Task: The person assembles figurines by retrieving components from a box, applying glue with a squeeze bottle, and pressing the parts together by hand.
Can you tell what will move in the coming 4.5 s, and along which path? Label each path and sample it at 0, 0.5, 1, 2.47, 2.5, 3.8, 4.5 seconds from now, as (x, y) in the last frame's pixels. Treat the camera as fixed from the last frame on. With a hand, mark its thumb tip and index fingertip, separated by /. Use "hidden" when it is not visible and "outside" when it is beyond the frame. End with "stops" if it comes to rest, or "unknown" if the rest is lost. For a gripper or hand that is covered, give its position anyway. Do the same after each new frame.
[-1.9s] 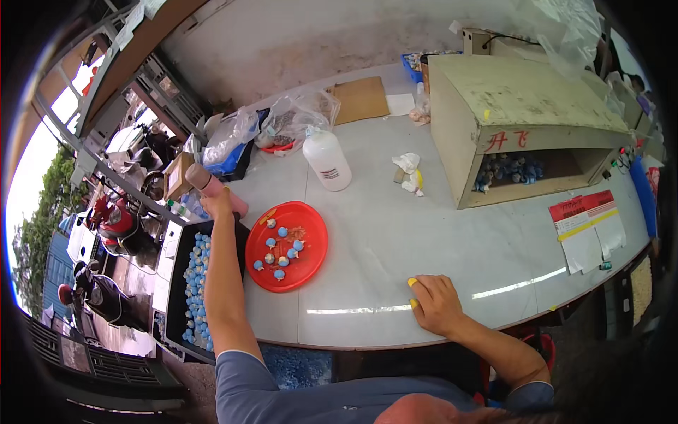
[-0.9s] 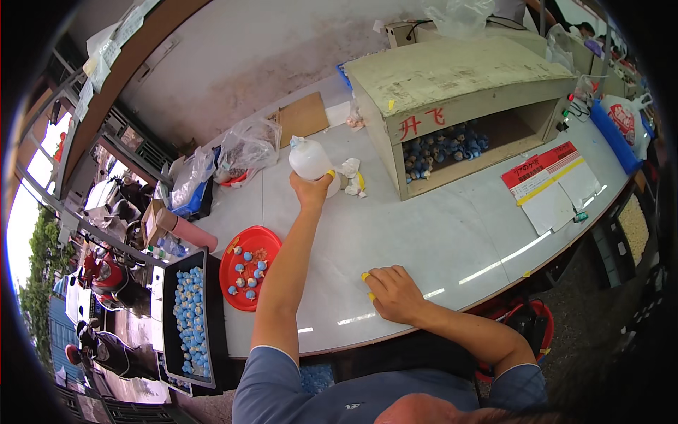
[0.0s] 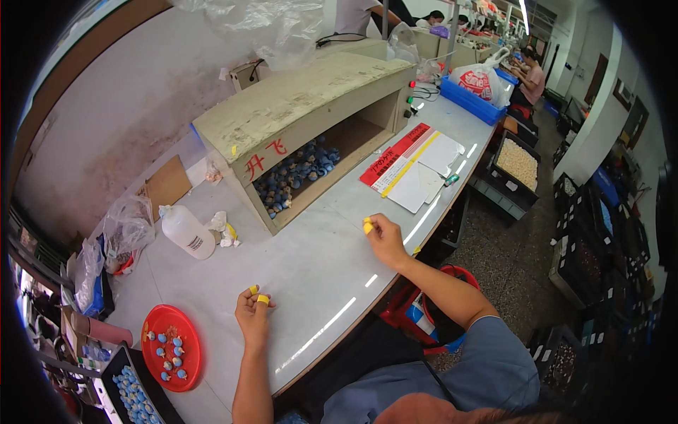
small glue squeeze bottle: (433, 189) (433, 189) (433, 189) (421, 199) (409, 203) (323, 294) (309, 289)
blue and white figurine head: hidden hidden (301, 217) (286, 306) stops
left hand: (264, 295)/(258, 286) (269, 293)/(264, 285) (269, 293)/(267, 287) (286, 307)/(286, 298) (286, 307)/(286, 298) (284, 302)/(287, 295) (295, 309)/(286, 296)
right hand: (369, 226)/(367, 222) (318, 180)/(325, 168) (300, 223)/(306, 211) (414, 202)/(418, 195) (402, 204)/(405, 197) (317, 299)/(314, 284) (310, 300)/(307, 281)

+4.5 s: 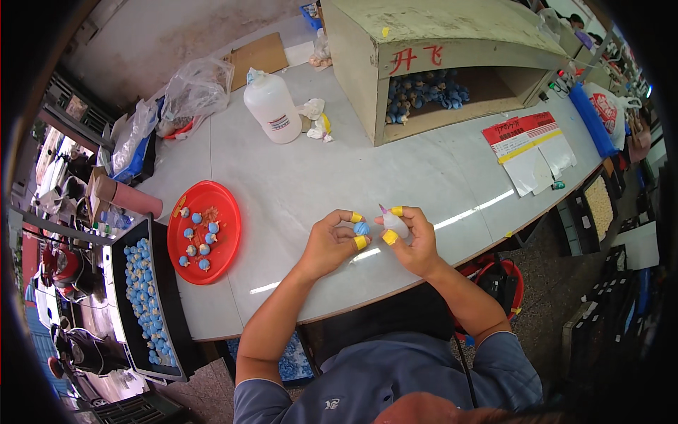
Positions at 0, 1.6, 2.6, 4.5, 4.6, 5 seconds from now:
small glue squeeze bottle: (393, 223) (398, 247) (389, 255) stops
blue and white figurine head: (361, 229) (369, 243) stops
left hand: (365, 237)/(361, 218) (366, 245)/(372, 234) stops
right hand: (387, 233)/(393, 212) (387, 249)/(393, 237) (380, 257)/(386, 244) stops

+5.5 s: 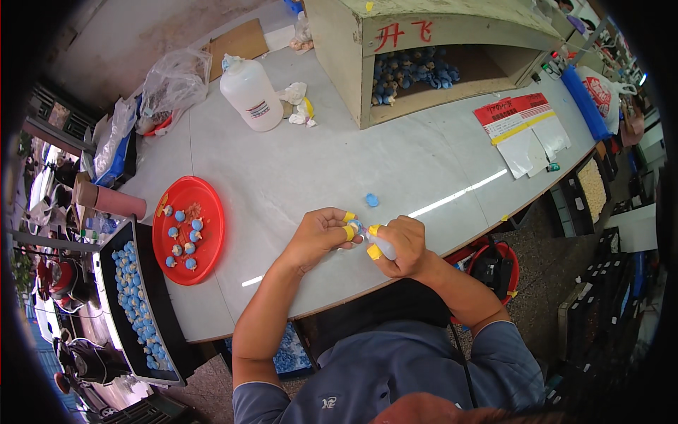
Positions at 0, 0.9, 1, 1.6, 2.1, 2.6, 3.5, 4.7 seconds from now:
small glue squeeze bottle: (382, 245) (403, 230) (406, 227) (516, 184) (543, 177) (547, 157) stops
blue and white figurine head: (355, 228) (353, 226) (352, 226) (341, 217) (343, 212) (338, 200) (332, 195) (326, 193)
small blue figurine cap piece: (372, 199) (372, 199) (372, 199) (372, 199) (372, 199) (372, 199) (361, 187) (326, 194)
left hand: (354, 228)/(357, 220) (352, 226)/(357, 218) (351, 225)/(356, 217) (341, 220)/(344, 212) (341, 214)/(342, 206) (337, 201)/(337, 196) (333, 196)/(332, 192) (322, 198)/(321, 189)
right hand: (372, 244)/(378, 232) (393, 228)/(404, 213) (396, 227)/(407, 210) (506, 184)/(514, 181) (537, 179)/(548, 177) (412, 197)/(405, 183) (381, 176)/(370, 175) (339, 195)/(333, 184)

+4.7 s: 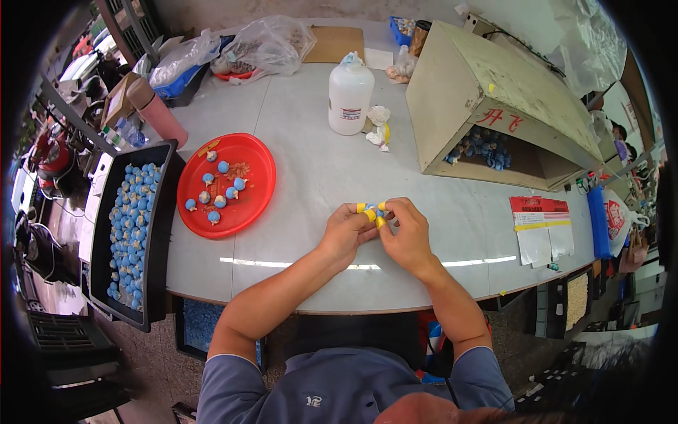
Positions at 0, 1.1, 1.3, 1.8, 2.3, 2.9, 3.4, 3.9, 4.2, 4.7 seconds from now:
blue and white figurine head: (372, 212) (386, 217) (387, 218) (386, 220) (387, 221) (386, 222) (381, 223) (378, 225) stops
left hand: (367, 214)/(368, 207) (381, 217)/(384, 212) (381, 217)/(384, 213) (382, 218)/(385, 214) (381, 220)/(385, 216) (381, 220)/(384, 216) (378, 211)/(383, 220) (375, 217)/(377, 223) stops
right hand: (385, 219)/(386, 207) (396, 222)/(395, 210) (397, 223)/(395, 211) (398, 225)/(395, 213) (400, 226)/(398, 216) (397, 226)/(394, 214) (383, 217)/(387, 223) stops

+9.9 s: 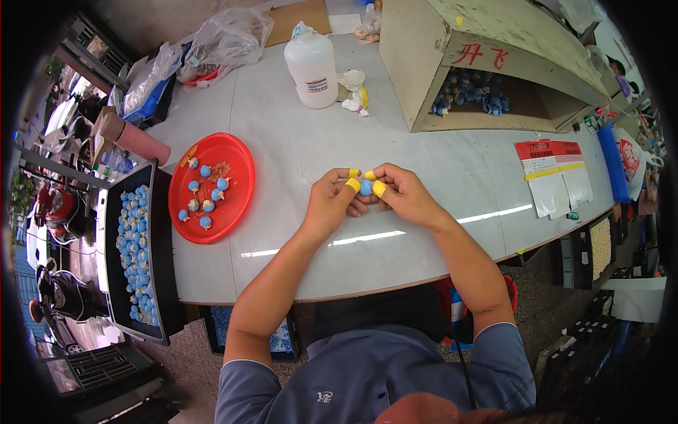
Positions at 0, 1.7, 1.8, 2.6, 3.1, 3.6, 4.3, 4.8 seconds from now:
small glue squeeze bottle: (570, 205) (570, 205) (570, 205) (570, 205) (561, 219) (431, 217) (419, 239) (415, 242)
blue and white figurine head: hidden (440, 112) (439, 114) (367, 192) (366, 199) (381, 211) (385, 228) (384, 225)
left hand: (357, 180)/(359, 175) (346, 173)/(355, 168) (349, 177)/(355, 170) (367, 192)/(367, 186) (368, 201)/(370, 191) (381, 211)/(383, 202) (384, 231)/(387, 224) (379, 226)/(384, 220)
right hand: (374, 184)/(367, 181) (440, 118)/(447, 105) (440, 120)/(446, 109) (523, 229)/(541, 224) (553, 216)/(563, 220) (422, 216)/(429, 194) (407, 236)/(413, 224) (401, 239)/(409, 228)

